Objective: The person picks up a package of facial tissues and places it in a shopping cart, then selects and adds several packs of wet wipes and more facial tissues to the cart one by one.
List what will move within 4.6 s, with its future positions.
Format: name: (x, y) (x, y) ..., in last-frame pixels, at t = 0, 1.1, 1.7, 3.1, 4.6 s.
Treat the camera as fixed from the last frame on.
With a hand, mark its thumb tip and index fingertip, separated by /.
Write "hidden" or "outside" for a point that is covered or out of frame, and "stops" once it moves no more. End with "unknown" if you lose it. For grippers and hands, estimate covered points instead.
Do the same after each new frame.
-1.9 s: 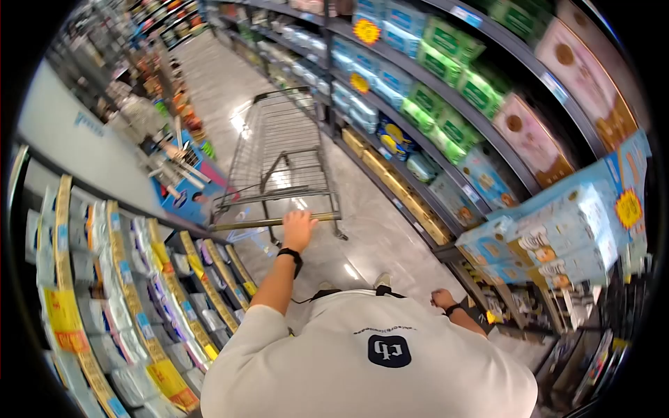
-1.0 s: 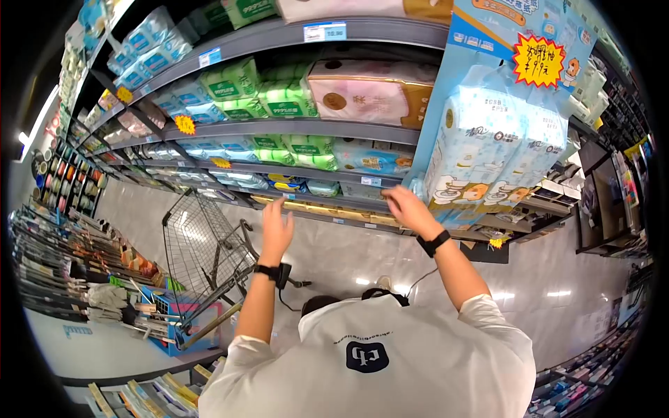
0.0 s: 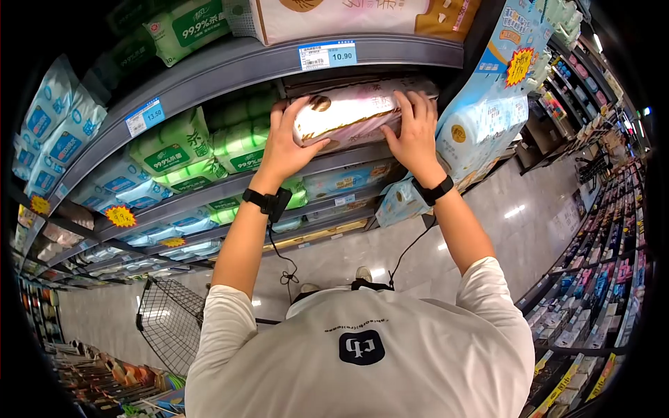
wire shopping cart: (170, 322) (170, 322) (170, 322) (170, 322) (175, 400)
pink and gold facial tissue package: (361, 113) (312, 166) (222, 313) (215, 347) (178, 351)
left hand: (325, 140)/(307, 95) (251, 219)/(190, 199) (205, 364)/(192, 357) (207, 365)/(200, 367) (278, 388)/(271, 391)
right hand: (389, 124)/(400, 91) (385, 141)/(388, 105) (224, 266)/(224, 247) (215, 322)/(226, 313) (271, 316)/(265, 312)

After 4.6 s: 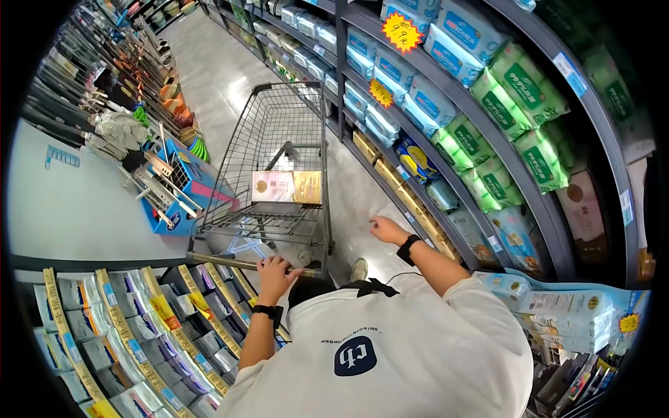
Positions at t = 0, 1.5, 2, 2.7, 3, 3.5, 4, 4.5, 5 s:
wire shopping cart: (274, 172) (247, 131) (241, 127) (234, 128) stops
green wet wipes pack: (544, 157) (544, 157) (544, 157) (551, 161) (556, 165) (584, 197) (427, 154) (274, 82) (231, 70)
left hand: (302, 271)/(289, 264) (271, 196)/(255, 191) (274, 172)/(262, 170) (527, 158)/(528, 133) (539, 164)/(536, 133) (553, 184)/(557, 137) (394, 155)/(377, 130) (275, 106)/(276, 105) (243, 94)/(241, 99)
right hand: (372, 227)/(370, 219) (414, 296)/(414, 295) (490, 247)/(494, 239) (551, 175)/(573, 174) (551, 180)/(573, 182) (578, 209)/(586, 197) (427, 152)/(431, 132) (298, 80)/(303, 71) (248, 69)/(249, 70)

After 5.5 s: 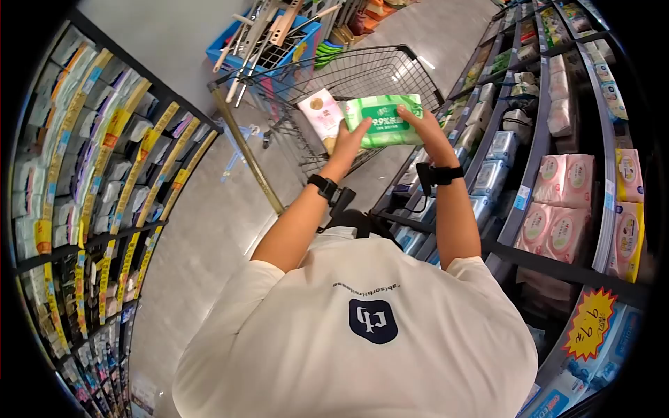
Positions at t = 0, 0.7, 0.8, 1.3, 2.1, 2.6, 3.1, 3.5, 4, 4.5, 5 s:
wire shopping cart: (334, 115) (334, 115) (334, 115) (334, 115) (332, 110) (342, 103) (375, 84) (380, 70) (377, 53) (388, 68) (393, 68)
green wet wipes pack: (384, 121) (360, 94) (359, 96) (346, 100) (408, 71) stops
left hand: (369, 116)/(364, 113) (353, 79)/(345, 84) (354, 82)/(347, 84) (341, 96)/(334, 95) (270, 181)/(258, 185) (284, 147)/(290, 158) (317, 98)/(319, 111) (319, 66)/(319, 79) (319, 44)/(316, 56) (316, 41)/(316, 44) (394, 142)/(405, 136)
right hand: (400, 105)/(400, 107) (366, 65)/(368, 71) (363, 70)/(367, 77) (359, 84)/(363, 80) (390, 121)/(390, 123) (404, 112)/(404, 114) (428, 96)/(428, 98) (429, 89)/(430, 90) (414, 154)/(413, 156) (303, 282)/(299, 285) (326, 365)/(330, 366)

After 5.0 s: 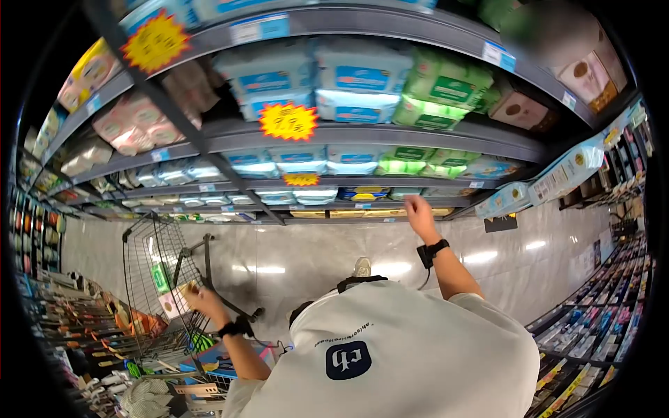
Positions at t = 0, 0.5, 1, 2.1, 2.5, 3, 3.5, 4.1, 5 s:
green wet wipes pack: (450, 80) (450, 80) (477, 90) (157, 283) (118, 297) (153, 276) (169, 274) stops
left hand: (199, 286)/(190, 282) (429, 114)/(422, 91) (455, 117)/(447, 91) (154, 298)/(145, 294) (118, 309)/(122, 309) (149, 282)/(157, 288) (169, 280)/(173, 283) (152, 315)/(154, 314) (192, 242)/(195, 239)
right hand: (407, 201)/(407, 196) (478, 106)/(491, 94) (486, 113)/(505, 97) (155, 274)/(148, 252) (106, 290)/(109, 284) (143, 273)/(152, 270) (163, 269)/(167, 266) (139, 258)/(140, 254) (294, 206)/(294, 201)

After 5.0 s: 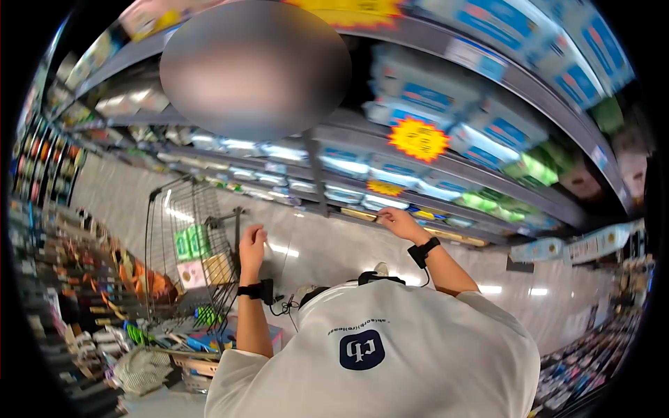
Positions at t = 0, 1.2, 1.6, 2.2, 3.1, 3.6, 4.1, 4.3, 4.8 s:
green wet wipes pack: (535, 167) (534, 169) (548, 192) (457, 203) (152, 270) (198, 238) (216, 237) stops
left hand: (259, 228)/(261, 225) (523, 182)/(541, 170) (529, 188)/(551, 160) (455, 207)/(435, 180) (141, 283)/(144, 281) (188, 245)/(194, 252) (213, 252)/(208, 251) (192, 262)/(197, 260) (179, 290)/(181, 289)
right hand: (381, 217)/(380, 211) (540, 189)/(562, 164) (555, 209)/(578, 201) (485, 212)/(496, 179) (140, 255)/(144, 245) (179, 235)/(186, 230) (206, 233)/(205, 228) (201, 229)/(202, 226) (160, 233)/(161, 233)

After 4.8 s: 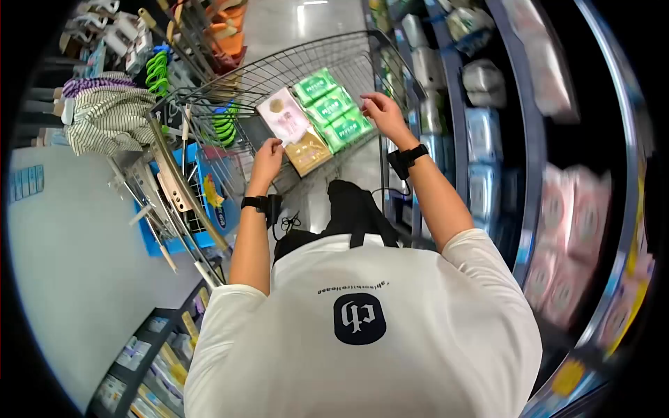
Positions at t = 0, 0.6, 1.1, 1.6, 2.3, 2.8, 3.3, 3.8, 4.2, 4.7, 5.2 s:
blue wet wipes pack: (502, 391) (502, 391) (502, 391) (502, 392) (477, 404) (456, 366) (401, 273) (351, 121) (357, 70) (348, 76) (344, 74)
left hand: (278, 144)/(279, 141) (332, 234)/(333, 229) (427, 328)/(431, 323) (493, 400)/(508, 393) (475, 416)/(499, 400) (459, 382)/(474, 361) (405, 295)/(398, 249) (297, 72)/(310, 70) (357, 62)/(349, 64) (349, 86)/(337, 80) (335, 83)/(335, 82)
right hand: (366, 98)/(361, 95) (401, 300)/(400, 299) (407, 361)/(407, 359) (487, 409)/(494, 414) outside (463, 385)/(476, 373) (428, 299)/(437, 264) (386, 138)/(376, 117) (367, 68)/(365, 72) (355, 75)/(354, 77) (352, 72)/(355, 71)

